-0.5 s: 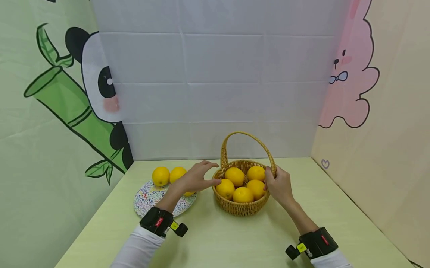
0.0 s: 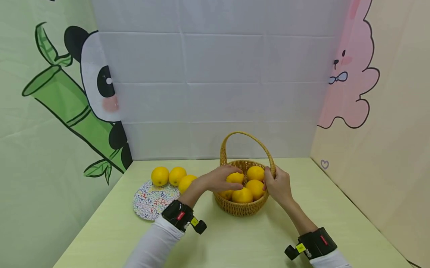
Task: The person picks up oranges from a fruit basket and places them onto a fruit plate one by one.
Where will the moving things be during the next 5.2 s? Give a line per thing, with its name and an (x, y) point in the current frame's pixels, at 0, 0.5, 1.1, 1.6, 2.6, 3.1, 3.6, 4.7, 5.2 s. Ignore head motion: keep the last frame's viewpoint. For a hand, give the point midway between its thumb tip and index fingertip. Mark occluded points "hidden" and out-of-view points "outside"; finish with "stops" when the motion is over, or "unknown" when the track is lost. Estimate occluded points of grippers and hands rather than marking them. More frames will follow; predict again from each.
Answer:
orange: (242, 196) (242, 196) (241, 197) (241, 197) (240, 195) (238, 191) (232, 187) (194, 176) (170, 171)
left hand: (236, 179) (244, 188) (243, 195) (242, 196) (242, 191) (238, 187) (232, 183) (194, 173) (170, 167)

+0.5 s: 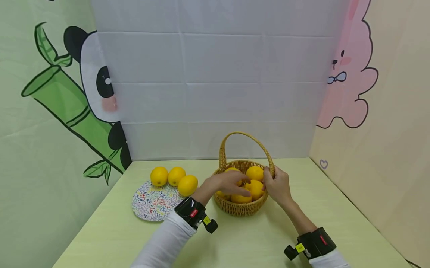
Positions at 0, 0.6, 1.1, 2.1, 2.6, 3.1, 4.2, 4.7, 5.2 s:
orange: (241, 196) (242, 197) (241, 197) (240, 194) (238, 191) (232, 186) (195, 176) (171, 171) (145, 164)
left hand: (244, 188) (243, 195) (242, 196) (242, 190) (238, 187) (232, 183) (195, 173) (170, 167) (144, 159)

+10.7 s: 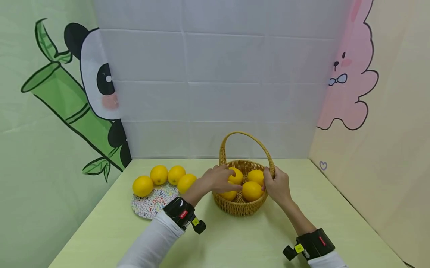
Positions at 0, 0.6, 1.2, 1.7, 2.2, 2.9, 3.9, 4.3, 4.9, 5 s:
orange: (228, 192) (228, 191) (228, 191) (231, 189) (232, 183) (232, 176) (208, 174) (192, 174) (171, 176) (170, 179)
left hand: (232, 181) (232, 189) (230, 192) (231, 190) (233, 183) (231, 175) (210, 173) (194, 173) (173, 174) (172, 176)

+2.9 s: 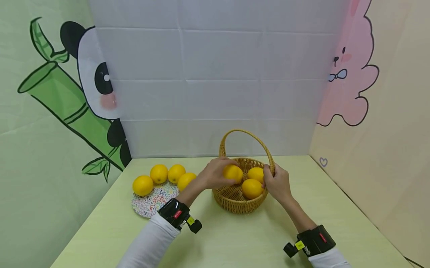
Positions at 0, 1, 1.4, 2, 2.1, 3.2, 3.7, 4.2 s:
orange: (231, 174) (207, 173) (191, 173) (170, 176) (170, 178) (167, 185) stops
left hand: (231, 173) (209, 172) (193, 171) (172, 173) (171, 175) (170, 185) stops

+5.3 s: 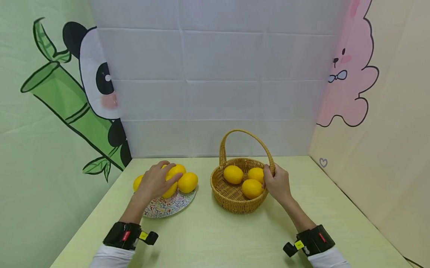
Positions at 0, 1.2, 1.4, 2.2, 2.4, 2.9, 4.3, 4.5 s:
left hand: (173, 169) (223, 166) (231, 167) (238, 169) (238, 169) (234, 175) stops

